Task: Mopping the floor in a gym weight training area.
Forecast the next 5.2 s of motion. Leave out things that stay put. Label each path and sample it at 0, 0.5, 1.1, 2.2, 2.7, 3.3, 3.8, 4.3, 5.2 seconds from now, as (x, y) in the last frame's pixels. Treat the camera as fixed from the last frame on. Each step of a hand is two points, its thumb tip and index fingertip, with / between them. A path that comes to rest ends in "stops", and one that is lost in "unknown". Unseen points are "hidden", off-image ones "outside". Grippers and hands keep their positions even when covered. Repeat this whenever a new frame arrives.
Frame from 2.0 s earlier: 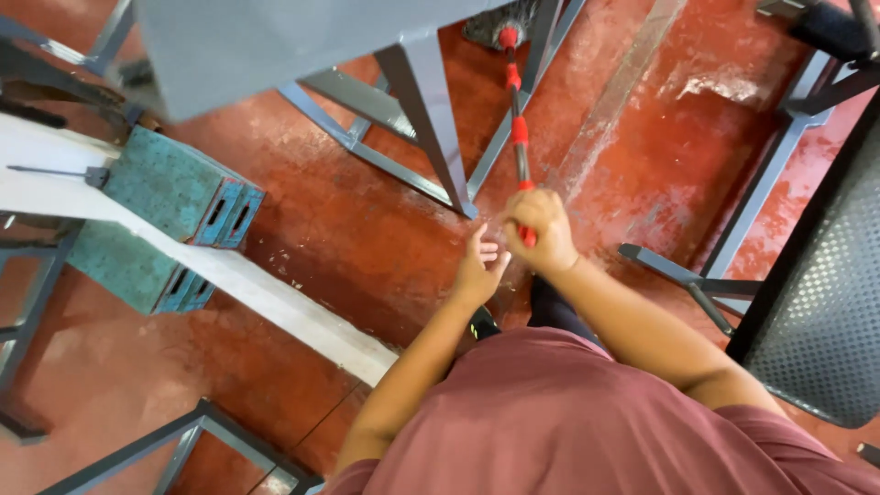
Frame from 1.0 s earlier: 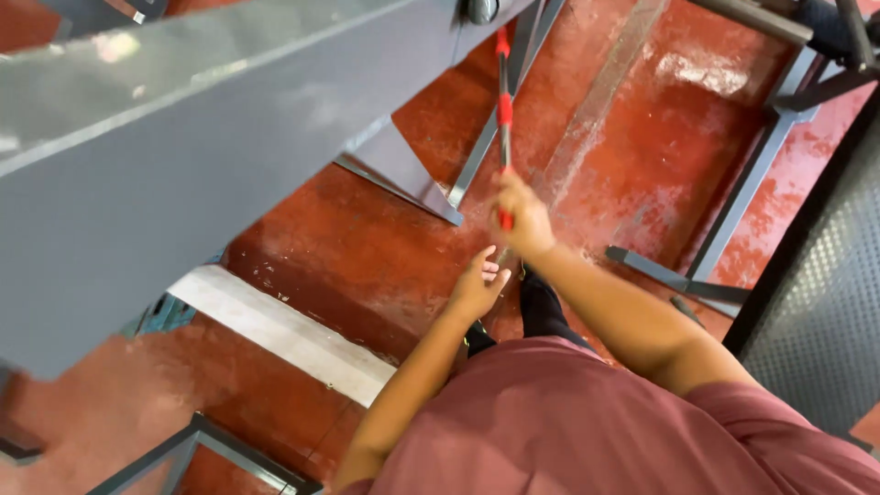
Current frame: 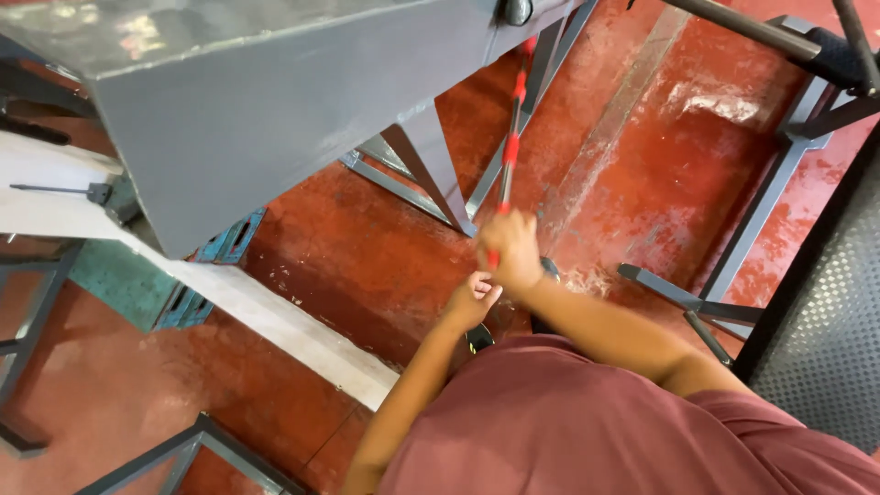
string mop with red and steel handle: (512, 147) (513, 113) (554, 223) (649, 289) (694, 369) (590, 343) (448, 307) (350, 278) (305, 225)
left hand: (496, 292)/(487, 281) (485, 286)/(475, 274) (586, 287)/(566, 247) (744, 327)/(717, 340) (706, 340)/(680, 336) (595, 301)/(583, 312) (473, 286)/(463, 286) (388, 276)/(363, 262) (392, 275)/(373, 269)
right hand: (479, 244)/(485, 244) (495, 193)/(490, 181) (579, 343)/(578, 333) (760, 397)/(752, 390) outside outside (595, 429)/(585, 416) (391, 315)/(383, 318) (372, 256)/(354, 239)

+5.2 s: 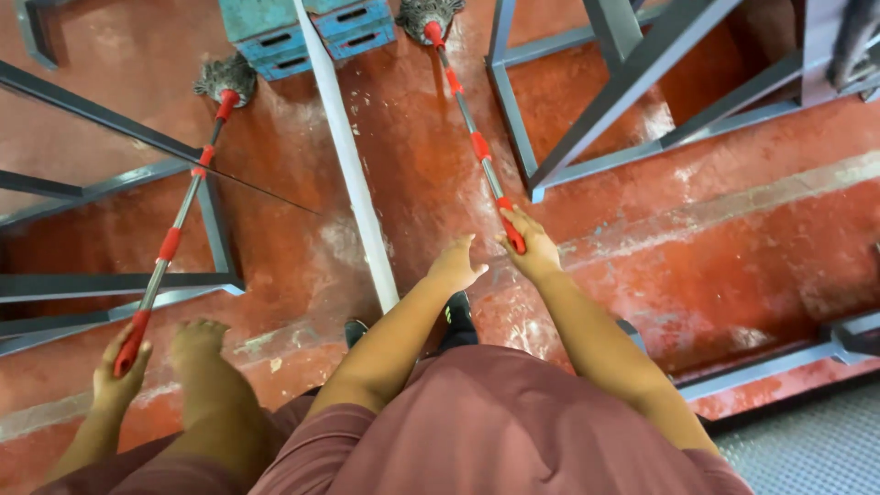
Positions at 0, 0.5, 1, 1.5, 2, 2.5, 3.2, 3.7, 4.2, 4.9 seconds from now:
string mop with red and steel handle: (478, 144) (511, 233) (497, 263) (479, 182) (471, 166) (494, 228) (531, 324) (504, 244) (474, 249) (463, 240)
left hand: (486, 268)/(472, 237) (584, 307)/(581, 300) (554, 336)/(540, 329) (521, 256)/(522, 240) (507, 228)/(508, 229) (550, 325)/(551, 298) (607, 423)/(619, 371) (563, 324)/(570, 286) (528, 334)/(533, 289) (530, 350)/(538, 293)
right hand: (495, 241)/(500, 210) (542, 338)/(542, 319) (517, 397)/(525, 411) (488, 265)/(496, 289) (469, 237)/(480, 255) (530, 324)/(524, 340) (665, 454)/(626, 441) (598, 304)/(575, 309) (549, 321)/(531, 344) (566, 346)/(536, 350)

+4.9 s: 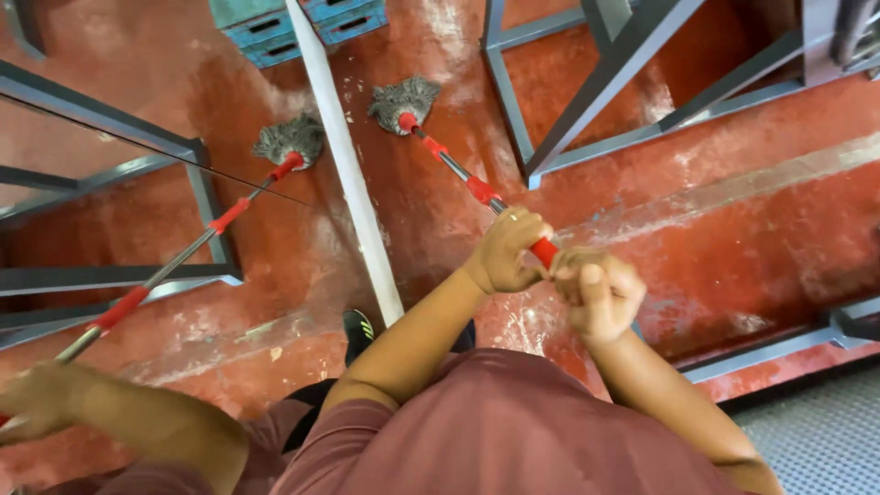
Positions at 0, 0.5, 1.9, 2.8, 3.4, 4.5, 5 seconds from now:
string mop with red and steel handle: (480, 190) (443, 162) (493, 306) (462, 256) (453, 173) outside outside
left hand: (549, 289)/(550, 242) (500, 238)/(495, 210) (553, 385)/(555, 336) (499, 331)/(513, 296) (480, 240)/(486, 224) (549, 66)/(557, 58) (520, 60)/(530, 44)
right hand: (586, 267)/(557, 279) (502, 230)/(496, 244) (550, 474)/(557, 477) (488, 370)/(511, 394) (461, 276)/(465, 284) (555, 29)/(570, 69) (520, 11)/(521, 46)

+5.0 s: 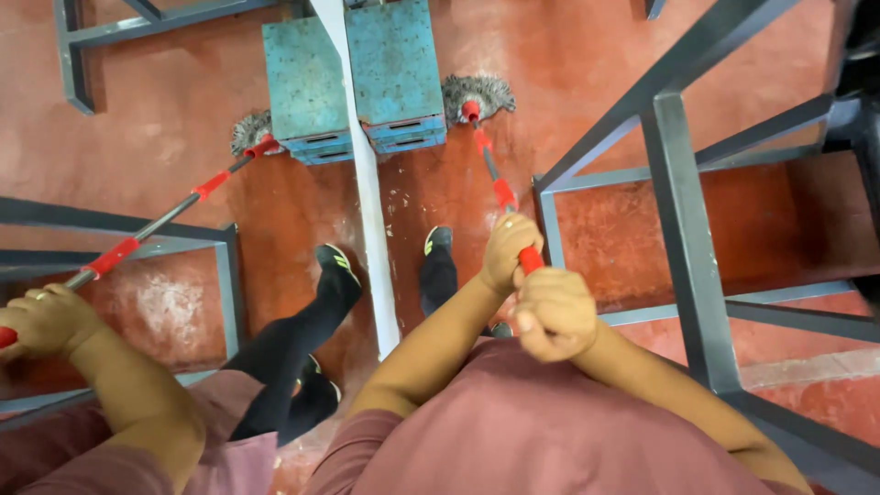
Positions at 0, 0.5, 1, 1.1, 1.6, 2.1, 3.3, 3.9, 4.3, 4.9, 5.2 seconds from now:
string mop with red and steel handle: (503, 193) (442, 57) outside outside (434, 23) (455, 72) (415, 50) (429, 107) (481, 193) (484, 152) (469, 118)
left hand: (517, 292)/(535, 254) (450, 148)/(474, 131) (471, 69)/(483, 85) (466, 60)/(482, 83) (454, 94)/(469, 103) (484, 135)/(494, 150) (429, 101)/(442, 110) (477, 177)/(460, 150) (532, 230)/(503, 248) (486, 185)/(484, 179) (480, 161)/(457, 167)
right hand: (518, 314)/(515, 324) (440, 132)/(448, 153) (463, 46)/(456, 84) (468, 35)/(451, 64) (435, 91)/(438, 109) (461, 151)/(454, 153) (394, 134)/(406, 126) (392, 194)/(408, 218) (451, 299)/(460, 302) (375, 214)/(385, 213) (360, 172)/(367, 172)

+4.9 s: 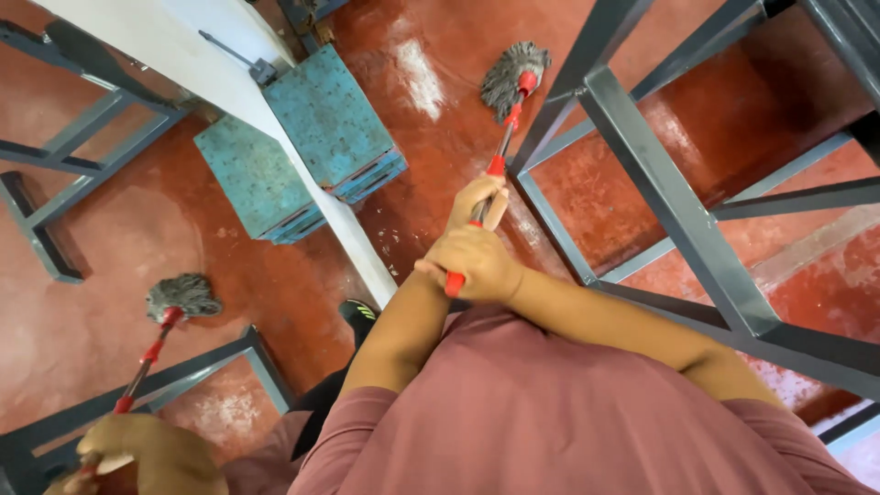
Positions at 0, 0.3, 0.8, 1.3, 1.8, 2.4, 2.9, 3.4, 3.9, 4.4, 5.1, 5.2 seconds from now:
string mop with red and steel handle: (496, 166) (469, 140) (415, 128) (485, 84) (548, 64) (463, 11) outside outside outside outside outside outside
left hand: (505, 195)/(500, 190) (489, 175)/(470, 189) (449, 188)/(426, 193) (457, 151)/(452, 133) (495, 157)/(491, 121) (474, 83)/(471, 46) (435, 52)/(421, 52) outside/(380, 4) (379, 47)/outside (395, 21)/(380, 34) (421, 59)/(438, 40) (426, 68)/(445, 49)
right hand: (422, 264)/(429, 260) (389, 229)/(396, 226) (275, 209)/(268, 199) (398, 138)/(401, 137) (488, 133)/(482, 117) (349, 20)/(354, 40) outside outside (323, 10)/(326, 10) outside (375, 36)/(373, 19) (383, 45)/(382, 28)

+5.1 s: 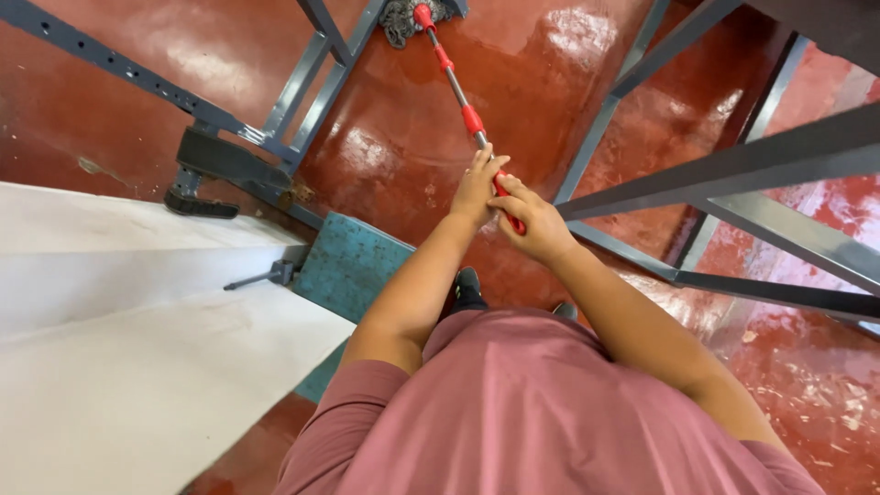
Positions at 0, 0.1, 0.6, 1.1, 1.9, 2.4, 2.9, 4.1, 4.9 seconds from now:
string mop with red and steel handle: (472, 120) (485, 125) (597, 203) (592, 231) (511, 142) (583, 242) (549, 234) (533, 201) (504, 195)
left hand: (503, 185)/(510, 159) (516, 191)/(527, 164) (665, 257)/(655, 240) (663, 251)/(643, 269) (543, 212)/(519, 158) (656, 257)/(625, 271) (602, 238)/(584, 255) (606, 246)/(597, 241) (584, 224)/(570, 229)
right hand: (501, 216)/(491, 203) (519, 222)/(510, 207) (726, 312)/(701, 302) (718, 369)/(671, 336) (551, 232)/(544, 219) (759, 374)/(733, 367) (674, 379)/(633, 371) (657, 302)/(632, 281) (599, 289)/(591, 285)

